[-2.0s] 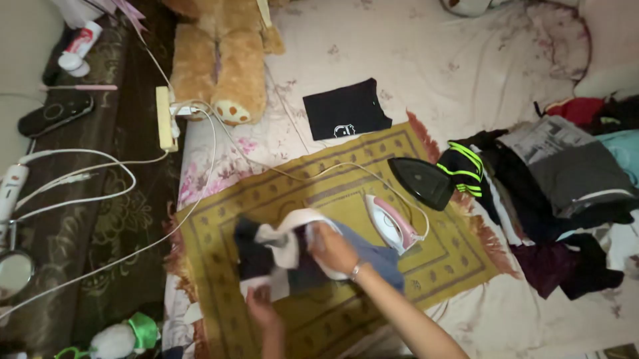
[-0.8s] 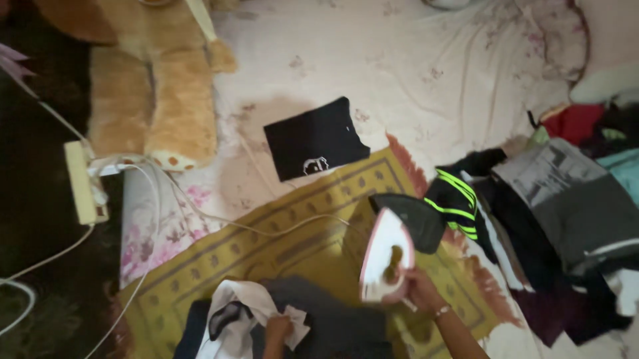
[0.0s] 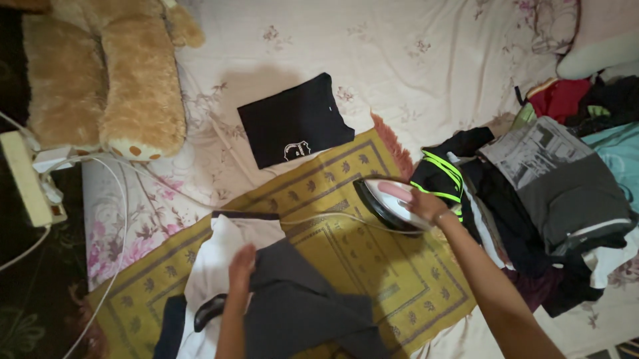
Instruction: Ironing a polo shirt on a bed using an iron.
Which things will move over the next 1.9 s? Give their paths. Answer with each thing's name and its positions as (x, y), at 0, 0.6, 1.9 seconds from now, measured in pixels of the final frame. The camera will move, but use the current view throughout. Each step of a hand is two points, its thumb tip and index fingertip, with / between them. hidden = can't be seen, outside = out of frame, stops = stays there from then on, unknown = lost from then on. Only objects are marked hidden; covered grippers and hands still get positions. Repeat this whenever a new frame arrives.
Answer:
white and blue-grey polo shirt: (268, 297) (260, 305) (266, 310)
pink and white iron: (396, 202) (395, 207) (396, 219)
left hand: (248, 249)/(252, 244) (244, 332)/(229, 323) outside
right hand: (405, 208)/(411, 200) (407, 226)/(413, 204) (360, 348)/(355, 336)

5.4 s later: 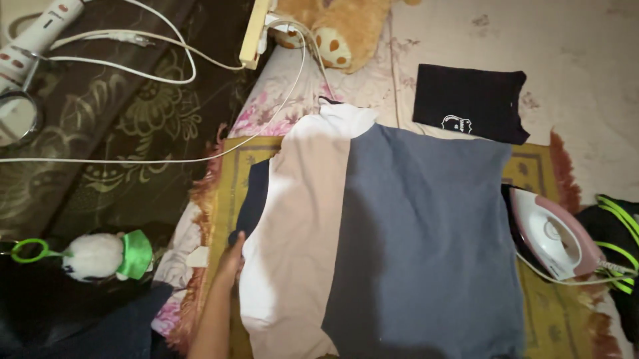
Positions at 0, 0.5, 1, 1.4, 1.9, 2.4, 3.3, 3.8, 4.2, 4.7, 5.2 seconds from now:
white and blue-grey polo shirt: (379, 239) (376, 243) (390, 249) (403, 246) (386, 246) (382, 257) (410, 221) (411, 219) (397, 241) (403, 231) (401, 229)
pink and white iron: (554, 236) (554, 236) (554, 236) (554, 236) (554, 236) (554, 236) (554, 236) (554, 236) (554, 236) (554, 236) (583, 222)
left hand: (241, 234)/(244, 256) (265, 296)/(253, 297) (322, 353)/(311, 326) (382, 303)/(385, 279) unknown

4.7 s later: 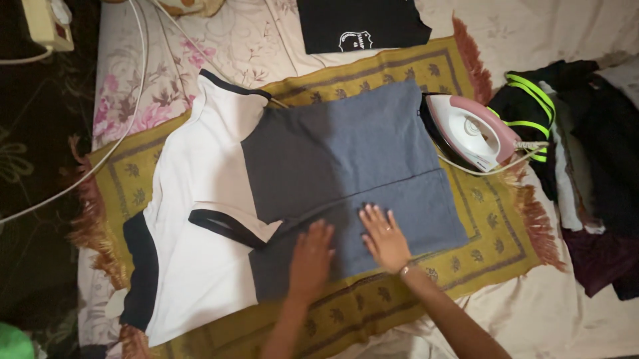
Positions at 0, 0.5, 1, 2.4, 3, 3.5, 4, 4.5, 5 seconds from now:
pink and white iron: (471, 132) (466, 132) (473, 150) (242, 281) (192, 296) (224, 293) (430, 199) (436, 204) (408, 201)
left hand: (327, 251)/(322, 227) (345, 242)/(332, 213) (281, 240)/(277, 218) (143, 332)/(157, 349) (128, 337)/(131, 338) outside/(109, 353) (307, 253)/(303, 233) (359, 252)/(351, 224) (262, 227)/(259, 202)
right hand: (370, 231)/(370, 207) (476, 131)/(494, 119) (488, 170)/(488, 151) (249, 291)/(251, 276) (193, 308)/(192, 297) (223, 307)/(224, 294) (427, 207)/(441, 192) (436, 211)/(452, 204) (409, 210)/(424, 199)

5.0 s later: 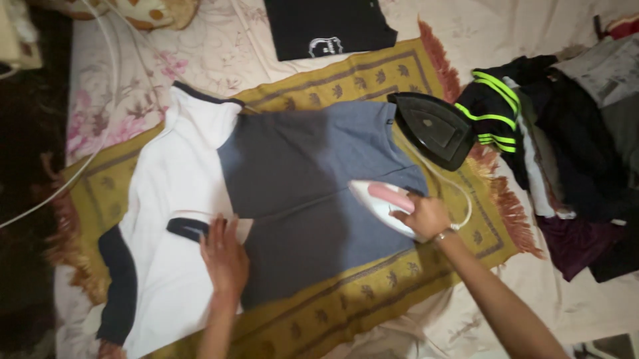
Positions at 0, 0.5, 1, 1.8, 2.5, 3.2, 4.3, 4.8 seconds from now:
white and blue-grey polo shirt: (265, 209) (267, 216) (269, 211) (279, 213) stops
pink and white iron: (389, 207) (326, 238) (314, 237) (332, 240) (341, 256) (248, 264) (207, 271) (205, 263)
left hand: (243, 245)/(238, 220) (233, 242)/(228, 226) (197, 309)/(181, 326) (218, 300)/(212, 314) (193, 278)/(196, 279) (198, 303)/(160, 273) (139, 265)/(138, 265) (173, 305)/(160, 303)
right hand: (390, 217)/(405, 205) (332, 248)/(333, 227) (319, 249)/(323, 229) (339, 251)/(344, 230) (356, 267)/(355, 250) (254, 272)/(261, 254) (214, 290)/(216, 272) (205, 278)/(213, 259)

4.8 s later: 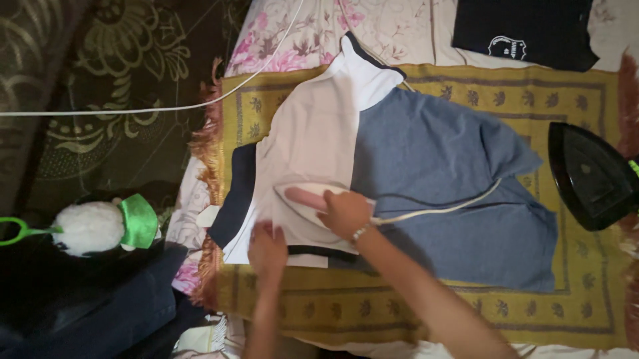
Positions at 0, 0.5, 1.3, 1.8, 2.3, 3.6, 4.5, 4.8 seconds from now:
pink and white iron: (321, 204) (331, 205) (317, 212) (373, 231) (465, 255) (548, 254) outside outside
left hand: (277, 228)/(267, 222) (273, 181)/(270, 181) (273, 180)/(272, 179) (295, 208)/(297, 198) (353, 232)/(338, 205) (421, 252)/(418, 222) (415, 253)/(413, 222) (411, 251)/(409, 221)
right hand: (317, 217)/(329, 204) (331, 219)/(341, 206) (317, 223)/(325, 209) (376, 241)/(382, 223) (471, 265)/(482, 249) (555, 256)/(575, 257) outside outside

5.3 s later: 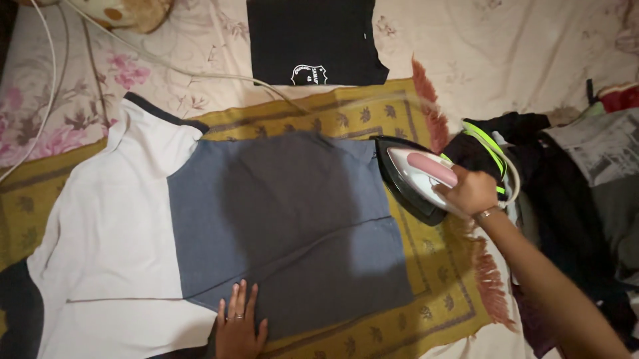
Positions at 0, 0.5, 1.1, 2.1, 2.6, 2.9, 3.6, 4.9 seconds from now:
white and blue-grey polo shirt: (215, 249) (215, 249) (237, 245) (221, 280) (217, 286) (222, 290) (226, 286) (241, 284)
left hand: (266, 319)/(254, 287) (167, 272)/(154, 246) (79, 175)/(65, 168) (18, 266)/(29, 243) (8, 265)/(9, 257) outside/(7, 266) (14, 257)/(8, 262) (297, 248)/(293, 222)
right hand: (435, 186)/(449, 175) (406, 179)/(424, 156) (373, 124)/(372, 117) (262, 245)/(256, 235) (165, 273)/(163, 254) outside (213, 324)/(222, 316) (320, 242)/(325, 214)

